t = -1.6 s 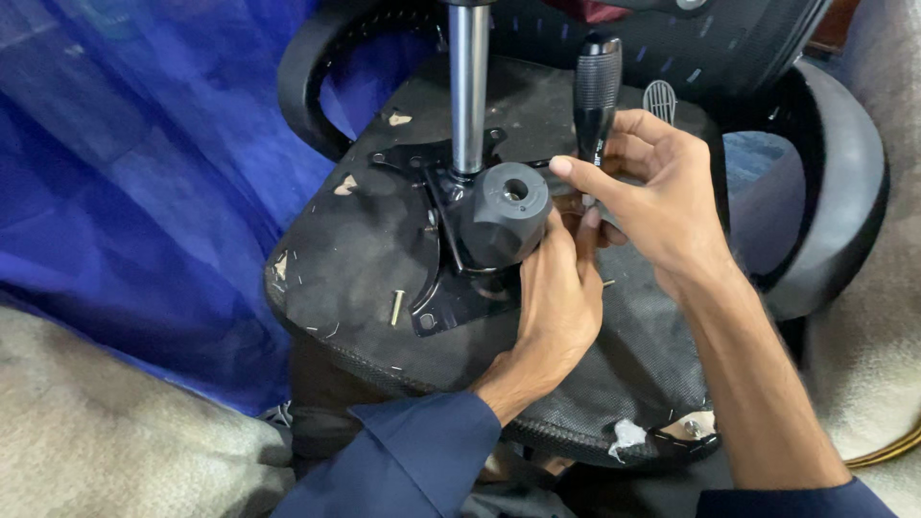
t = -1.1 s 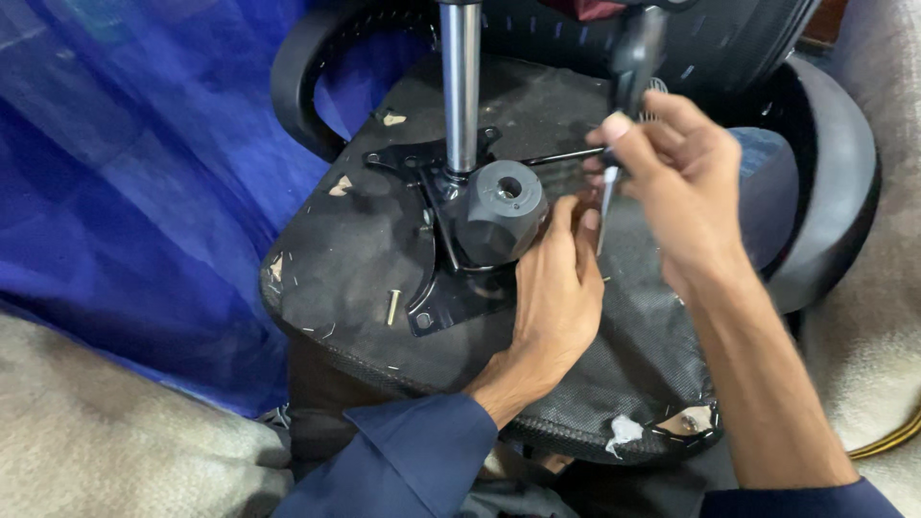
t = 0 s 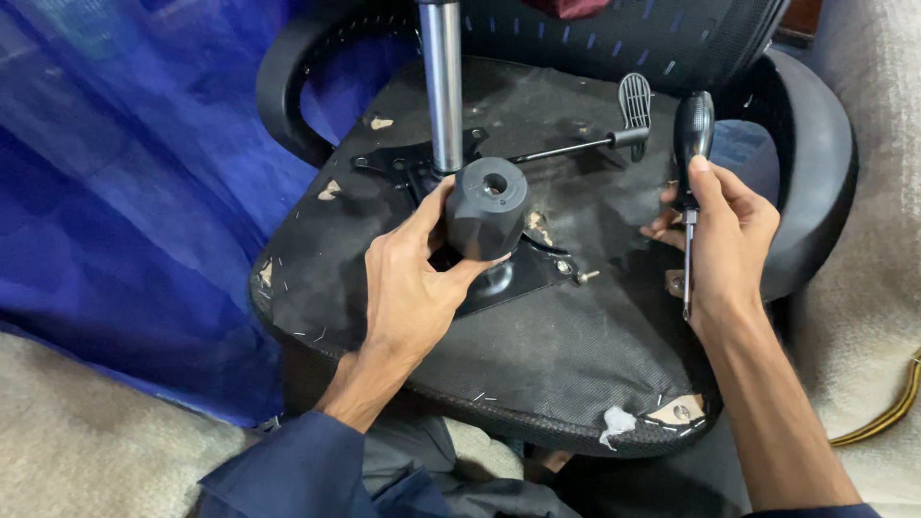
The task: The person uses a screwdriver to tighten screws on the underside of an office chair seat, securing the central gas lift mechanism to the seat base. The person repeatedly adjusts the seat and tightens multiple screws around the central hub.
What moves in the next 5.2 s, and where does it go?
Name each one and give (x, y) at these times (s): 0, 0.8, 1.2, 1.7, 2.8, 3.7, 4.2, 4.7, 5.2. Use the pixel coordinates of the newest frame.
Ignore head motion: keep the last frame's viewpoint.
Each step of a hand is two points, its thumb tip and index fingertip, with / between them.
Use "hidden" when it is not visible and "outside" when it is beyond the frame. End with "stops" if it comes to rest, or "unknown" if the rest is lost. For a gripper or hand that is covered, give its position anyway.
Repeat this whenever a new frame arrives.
black-handled screwdriver: (692, 180) (685, 191) (623, 217) (602, 249) (723, 186) (727, 240) (694, 248) (645, 213) (606, 223)
gas lift mechanism with plate and knob: (475, 209) (479, 209) (481, 213) (480, 212) (518, 212) (525, 216) (505, 247) (504, 244) (515, 231)
black office chair: (489, 245) (489, 245) (489, 245) (489, 245) (490, 246) (494, 249) (499, 286) (491, 305) (491, 305)
left hand: (502, 248)/(462, 173) (506, 248)/(470, 164) (511, 248)/(473, 170) (516, 242)/(468, 168) (554, 240)/(509, 165) (564, 246)/(516, 165) (533, 289)/(500, 198) (537, 294)/(450, 211) (540, 290)/(442, 214)
right hand: (700, 163)/(673, 169) (692, 169)/(663, 179) (574, 251)/(584, 239) (568, 283)/(574, 267) (719, 152)/(697, 150) (732, 222)/(706, 225) (676, 220)/(659, 218) (613, 177)/(602, 200) (582, 202)/(561, 218)

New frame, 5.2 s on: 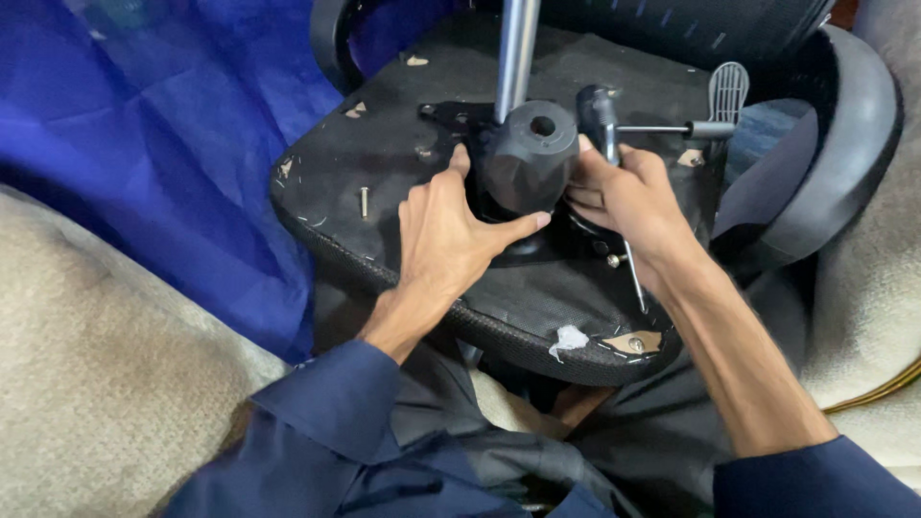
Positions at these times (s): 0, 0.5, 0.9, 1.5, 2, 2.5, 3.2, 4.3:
black-handled screwdriver: (609, 165) (640, 162) (680, 152) (669, 157) (662, 157) (676, 158) (697, 157) (690, 162)
black office chair: (504, 184) (504, 184) (504, 184) (504, 184) (504, 184) (495, 186) (496, 197) (483, 194)
left hand: (540, 222)/(453, 147) (531, 216)/(488, 131) (550, 246)/(515, 207) (644, 323)/(635, 289) (558, 233)/(499, 195) (574, 163)/(510, 110) (578, 188)/(516, 135) (642, 284)/(644, 263)
right hand: (587, 142)/(567, 162) (625, 126)/(598, 152) (695, 88)/(660, 126) (661, 123)/(630, 154) (653, 125)/(619, 156) (687, 110)/(631, 133) (706, 112)/(648, 130) (659, 165)/(684, 155)

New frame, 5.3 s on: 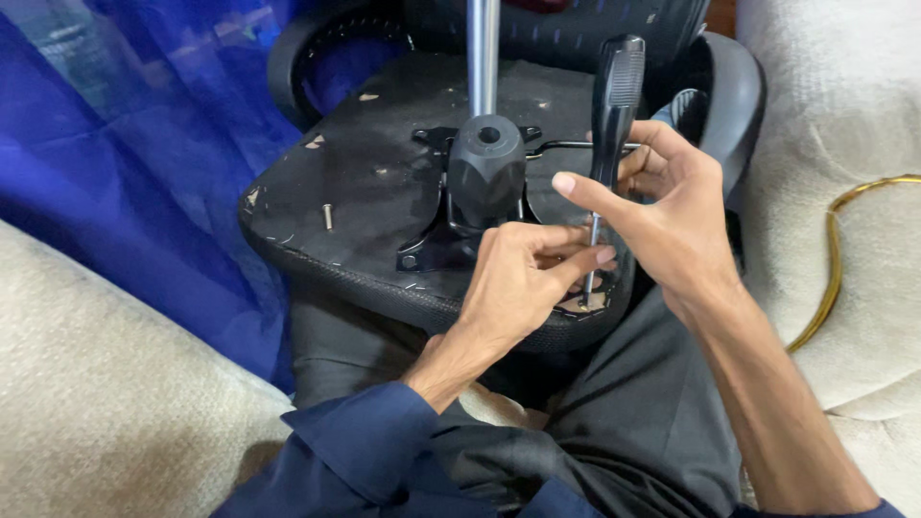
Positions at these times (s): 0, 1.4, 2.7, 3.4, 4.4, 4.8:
black-handled screwdriver: (607, 151) (613, 147) (580, 154) stops
gas lift mechanism with plate and knob: (484, 176) (496, 160) (500, 204) (493, 196) stops
left hand: (609, 252)/(610, 245) (546, 157)/(506, 122) (592, 266)/(562, 230) (582, 253)/(582, 234) (582, 257)/(590, 257) (588, 246)/(595, 244)
right hand: (567, 185)/(591, 144) (626, 117)/(587, 132) (553, 149)/(572, 149) (572, 160)/(564, 125) (573, 159)/(564, 132) (585, 139)/(578, 105)

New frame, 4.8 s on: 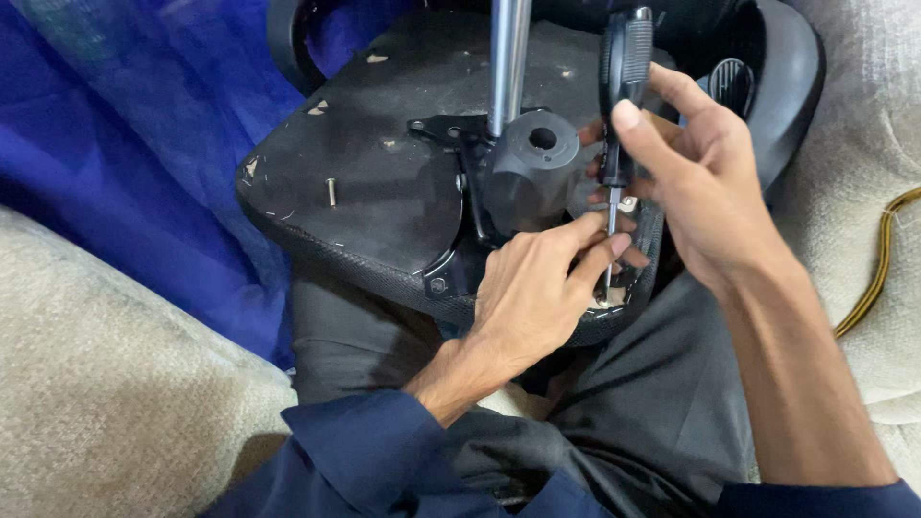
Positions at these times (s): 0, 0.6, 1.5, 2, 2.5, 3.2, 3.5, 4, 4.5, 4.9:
left hand: (619, 239)/(625, 235) (620, 240)/(627, 220) (617, 236)/(630, 233) (619, 245)/(627, 228) (627, 252)/(620, 231) (625, 248)/(622, 232) (612, 245)/(623, 242) (622, 256)/(628, 236) (609, 253)/(628, 247) (626, 258)/(620, 256)
right hand: (625, 117)/(616, 75) (593, 149)/(607, 104) (651, 111)/(606, 99) (605, 140)/(606, 98) (593, 157)/(602, 121) (592, 168)/(610, 121) (626, 133)/(599, 115) (599, 168)/(620, 116) (616, 156)/(603, 115) (602, 154)/(609, 120)

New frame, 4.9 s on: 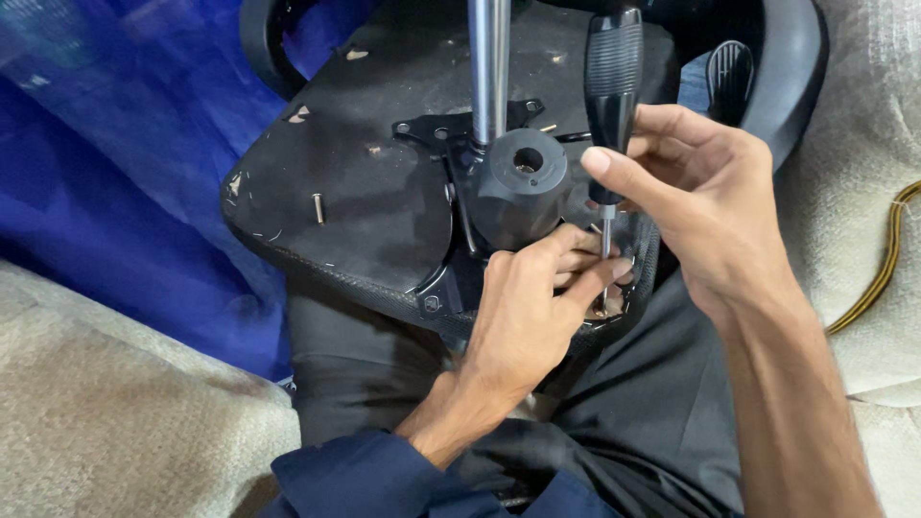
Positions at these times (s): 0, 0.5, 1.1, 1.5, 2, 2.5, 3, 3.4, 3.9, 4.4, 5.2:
black-handled screwdriver: (610, 144) (616, 144) (621, 141) (623, 141) (640, 141) (646, 142) (631, 145) (629, 146) (627, 145) (647, 142) (625, 138)
left hand: (623, 265)/(618, 261) (616, 248)/(622, 235) (626, 253)/(621, 229) (624, 257)/(626, 245) (639, 258)/(626, 228) (630, 264)/(630, 250) (625, 255)/(630, 234) (627, 254)/(632, 243) (625, 251)/(632, 242) (635, 258)/(630, 246) (618, 251)/(622, 237)
right hand: (594, 160)/(600, 122) (644, 134)/(592, 136) (632, 137)/(607, 131) (667, 128)/(603, 142) (657, 136)/(625, 146) (677, 125)/(624, 148) (655, 141)/(629, 137) (663, 131)/(610, 133) (664, 138)/(606, 142) (656, 141)/(634, 144) (636, 152)/(632, 114)

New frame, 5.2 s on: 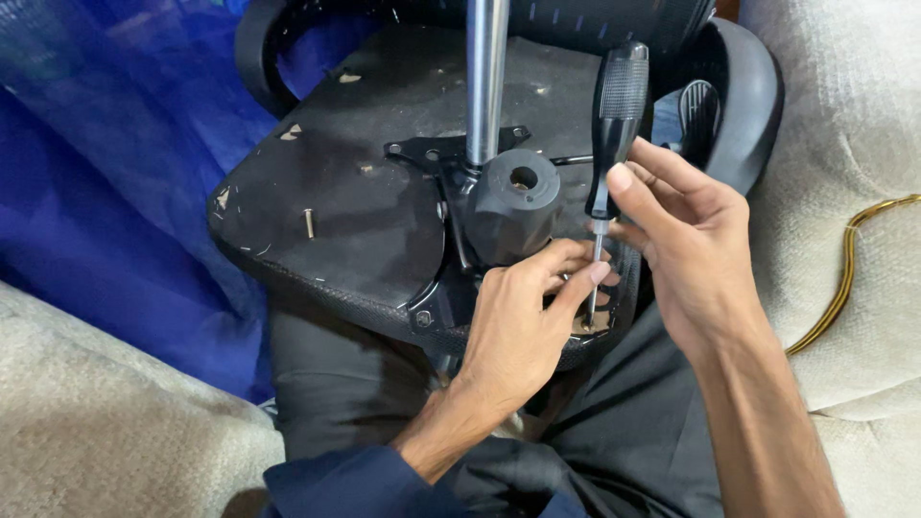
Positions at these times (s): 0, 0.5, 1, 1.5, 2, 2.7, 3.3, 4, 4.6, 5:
black-handled screwdriver: (609, 165) (622, 164) (624, 165) (615, 171) (620, 170) (626, 171) (635, 175) (633, 171) (627, 175) (646, 174)
left hand: (602, 271)/(605, 257) (604, 270)/(604, 260) (603, 273)/(603, 267) (603, 281)/(605, 262) (607, 276)/(610, 249) (606, 274)/(602, 251) (613, 283)/(601, 266) (615, 277)/(609, 254) (613, 279)/(611, 254) (620, 285)/(607, 264)
right hand: (620, 178)/(615, 143) (615, 183)/(619, 146) (629, 177)/(625, 146) (613, 160)/(581, 162) (626, 153)/(602, 150) (656, 145)/(601, 125) (643, 159)/(633, 146) (695, 157)/(629, 168) (664, 167)/(606, 162) (638, 174)/(622, 166)

